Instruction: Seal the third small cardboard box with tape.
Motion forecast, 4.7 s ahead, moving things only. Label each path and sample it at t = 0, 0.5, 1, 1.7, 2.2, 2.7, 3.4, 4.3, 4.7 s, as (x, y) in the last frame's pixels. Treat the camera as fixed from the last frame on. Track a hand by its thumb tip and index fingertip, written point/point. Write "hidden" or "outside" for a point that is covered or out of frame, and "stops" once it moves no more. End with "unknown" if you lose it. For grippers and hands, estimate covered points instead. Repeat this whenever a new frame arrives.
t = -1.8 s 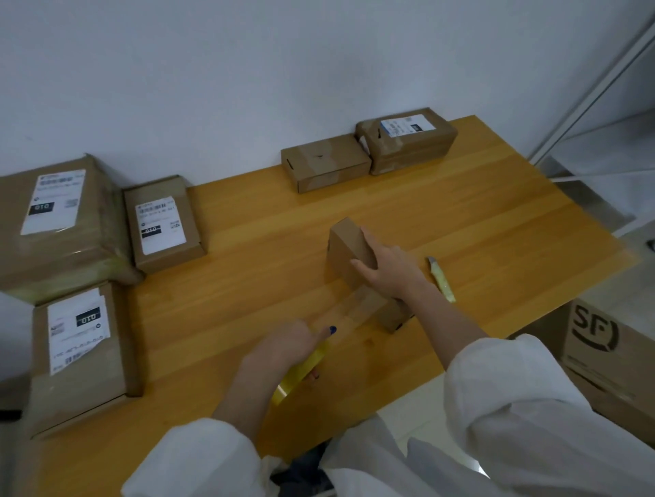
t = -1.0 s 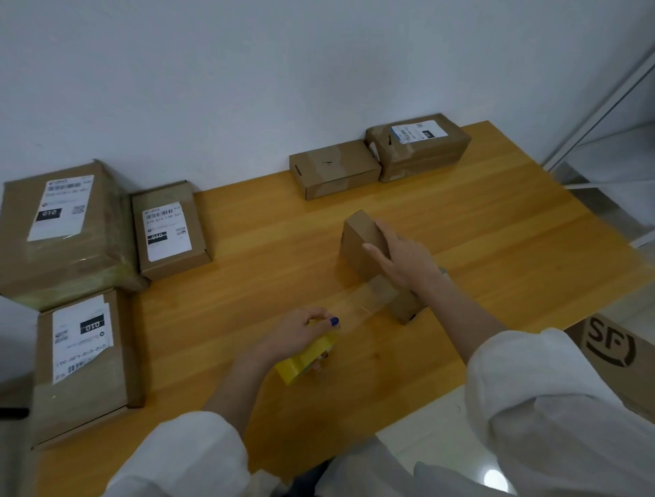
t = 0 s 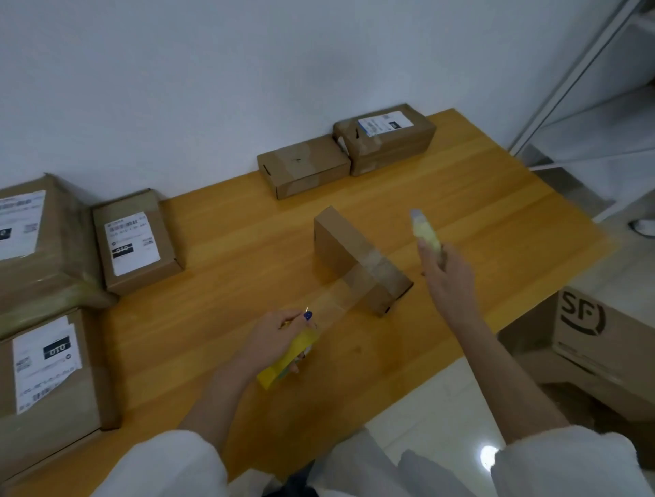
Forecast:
yellowish roll of clear packing tape: (288, 359) (287, 356) (287, 355) (289, 354) (285, 358) (284, 358) (283, 361) (275, 370) (266, 378)
pale yellow utility knife: (428, 238) (378, 280) (377, 293) (436, 292) (433, 297) (429, 305) stops
left hand: (308, 313)/(314, 331) (309, 311)/(317, 329) (308, 311)/(315, 329) (308, 308)/(315, 328) (303, 311)/(312, 330) (299, 312)/(312, 328) (297, 314)/(309, 329) (281, 327)/(289, 304) (268, 353)/(270, 348)
right hand: (420, 241)/(426, 265) (375, 278)/(382, 271) (375, 291)/(387, 285) (429, 291)/(444, 294) (364, 247)/(372, 226) (356, 264)/(370, 229) (355, 276)/(363, 228) (305, 301)/(324, 291) (298, 319)/(307, 312)

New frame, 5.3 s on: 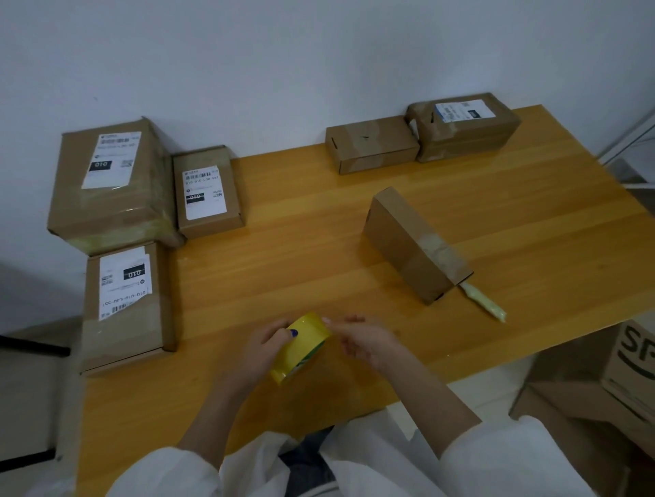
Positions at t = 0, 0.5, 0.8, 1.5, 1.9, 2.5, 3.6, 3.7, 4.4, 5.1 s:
small flat cardboard box with white label: (416, 245) (416, 245) (414, 248) (369, 291) (374, 279) (378, 282) (393, 219) (392, 212) (357, 193) (216, 269)
yellowish roll of clear packing tape: (300, 348) (289, 285) (285, 294) stops
left hand: (298, 324)/(306, 331) (314, 293)/(308, 279) (312, 311)/(307, 295) (371, 299)/(367, 303) (398, 313)/(381, 294) (386, 303)/(357, 276) (375, 224)/(368, 239) (379, 217)/(375, 233) (315, 181)/(365, 190) (171, 296)/(163, 284)
right hand: (321, 322)/(337, 325) (408, 235)/(412, 232) (417, 277)/(443, 250) (383, 292)/(396, 276) (383, 284)/(408, 268) (384, 290)/(393, 281) (441, 193)/(426, 201) (449, 179)/(409, 196) (387, 179)/(367, 195) (221, 262)/(238, 253)

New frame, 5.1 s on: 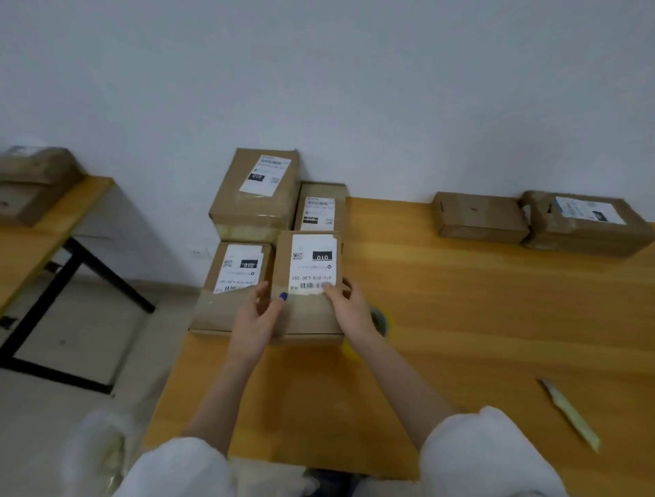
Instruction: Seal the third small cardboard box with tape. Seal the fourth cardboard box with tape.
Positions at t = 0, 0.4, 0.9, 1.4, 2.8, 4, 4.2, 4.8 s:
small flat cardboard box with white label: (308, 285) (295, 294) (292, 293) (282, 289) stops
worn cardboard box with blue-edged label: (586, 222) (586, 222) (586, 222) (586, 222) (633, 223) (492, 360) (489, 361) (472, 351)
left hand: (281, 295)/(275, 282) (284, 321)/(276, 291) (288, 318)/(266, 290) (410, 266)/(399, 240) (611, 234)/(582, 206) (438, 414)/(412, 365) (430, 422)/(423, 385) (387, 360)/(377, 325)
right hand: (324, 280)/(336, 277) (304, 301)/(315, 286) (299, 340)/(308, 293) (433, 267)/(436, 255) outside (542, 363)/(558, 363) (531, 350)/(565, 345) (484, 373)/(478, 328)

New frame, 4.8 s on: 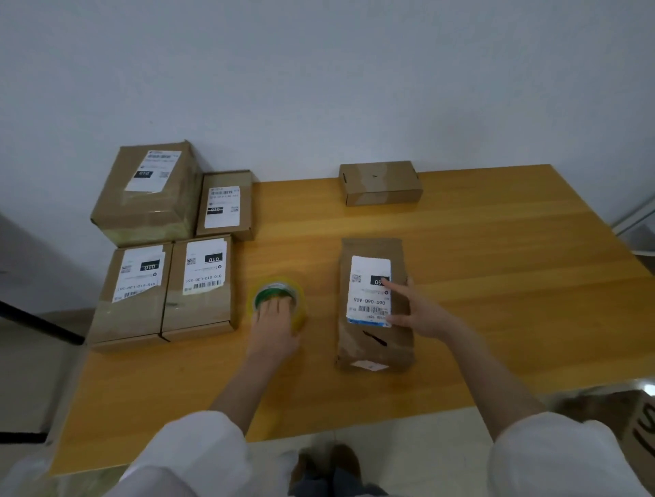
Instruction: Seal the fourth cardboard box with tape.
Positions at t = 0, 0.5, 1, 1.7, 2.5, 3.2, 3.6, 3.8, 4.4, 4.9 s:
yellowish roll of clear packing tape: (277, 305) (285, 296) (319, 287) (334, 283) (354, 266) (316, 210) (346, 234) (348, 241) (372, 256) (384, 292)
worn cardboard box with blue-edged label: (374, 302) (376, 309) (383, 320) stops
left hand: (300, 327)/(288, 297) (295, 316)/(291, 297) (325, 319)/(329, 300) (347, 316)/(349, 302) (368, 302)/(364, 288) (335, 245)/(328, 226) (365, 275)/(364, 255) (367, 282)/(365, 262) (391, 290)/(384, 285) (391, 299)/(398, 279)
right hand: (386, 319)/(380, 281) (396, 310)/(395, 277) (325, 281)/(338, 243) (362, 275)/(371, 268) (391, 262)/(401, 256) (425, 188)/(431, 188) (388, 223)/(385, 226) (392, 231)/(391, 233) (419, 223)/(410, 226) (402, 238)/(422, 234)

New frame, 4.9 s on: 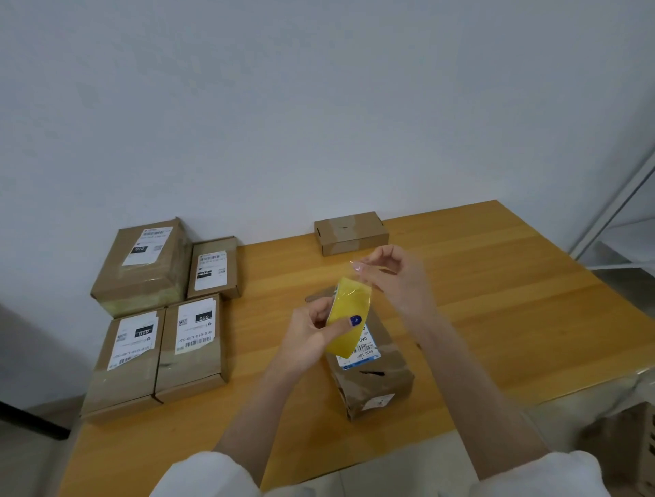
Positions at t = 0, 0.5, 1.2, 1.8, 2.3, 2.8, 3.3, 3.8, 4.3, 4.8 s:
yellowish roll of clear packing tape: (348, 317) (343, 327) (344, 348) (335, 367) (317, 351) (292, 356) (292, 346) (294, 337) (294, 316) (303, 304)
left hand: (353, 321)/(356, 303) (353, 321)/(356, 314) (350, 339)/(354, 331) (323, 320)/(332, 322) (309, 309)/(304, 298) (284, 307)/(281, 309) (275, 285)/(272, 285) (283, 274)/(281, 274) (275, 271)/(278, 266) (324, 308)/(315, 296)
right hand: (352, 268)/(366, 263) (359, 269)/(371, 256) (367, 296)/(368, 274) (344, 312)/(344, 282) (312, 312)/(303, 289) (291, 316)/(295, 299) (289, 286)/(303, 273) (301, 277)/(326, 271) (280, 271)/(280, 272) (286, 236)/(290, 243)

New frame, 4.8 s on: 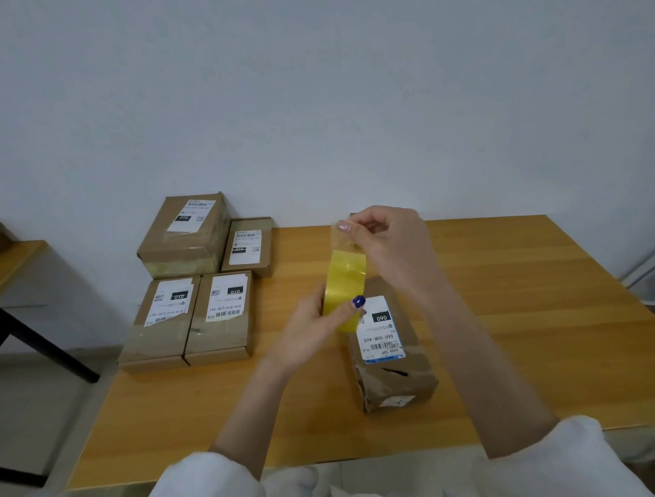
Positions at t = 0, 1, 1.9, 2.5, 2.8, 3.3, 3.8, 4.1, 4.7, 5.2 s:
yellowish roll of clear packing tape: (344, 292) (326, 351) (312, 384) (315, 388) (320, 391) (320, 391) (319, 389) (318, 389) (312, 390) (390, 344)
worn cardboard box with blue-edged label: (388, 344) (388, 344) (388, 344) (388, 344) (388, 344) (388, 344) (380, 339) (383, 340) (382, 340) (408, 334)
left hand: (364, 299)/(353, 286) (353, 321)/(327, 346) (339, 353)/(312, 371) (338, 357)/(315, 373) (343, 359)/(322, 376) (342, 359)/(322, 376) (341, 353)/(325, 352) (341, 358)/(323, 358) (340, 363)/(313, 379) (394, 323)/(380, 334)
right hand: (337, 221)/(340, 229) (444, 227)/(451, 230) (451, 351)/(456, 361) (431, 362)/(434, 371) (423, 370)/(427, 373) (365, 311)/(385, 295) (396, 320)/(414, 322) (409, 313)/(409, 333) (346, 348)/(388, 306) (410, 321)/(408, 324)

